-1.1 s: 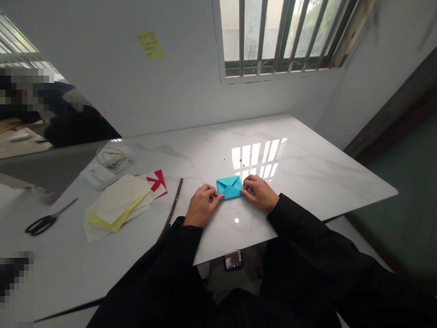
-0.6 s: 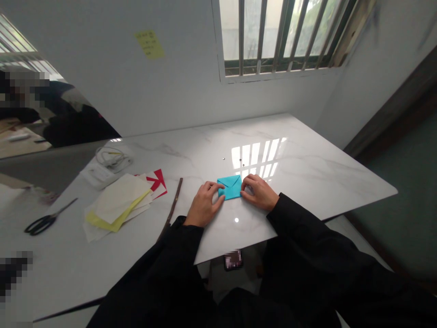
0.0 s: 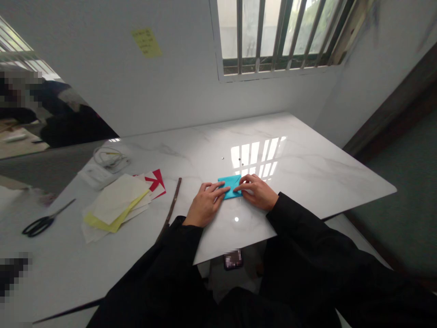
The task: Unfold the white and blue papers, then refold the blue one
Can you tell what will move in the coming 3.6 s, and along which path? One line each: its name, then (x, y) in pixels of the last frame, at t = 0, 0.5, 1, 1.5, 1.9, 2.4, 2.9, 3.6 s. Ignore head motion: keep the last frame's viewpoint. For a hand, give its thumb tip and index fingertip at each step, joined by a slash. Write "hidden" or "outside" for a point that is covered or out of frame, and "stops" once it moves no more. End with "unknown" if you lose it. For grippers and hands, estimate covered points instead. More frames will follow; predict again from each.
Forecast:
left hand: (224, 194)/(231, 188) (224, 194)/(231, 187) (224, 194)/(231, 189) (221, 193)/(228, 189) (217, 200)/(222, 182) (220, 198)/(224, 177) (221, 192)/(229, 181) (233, 195)/(236, 182)

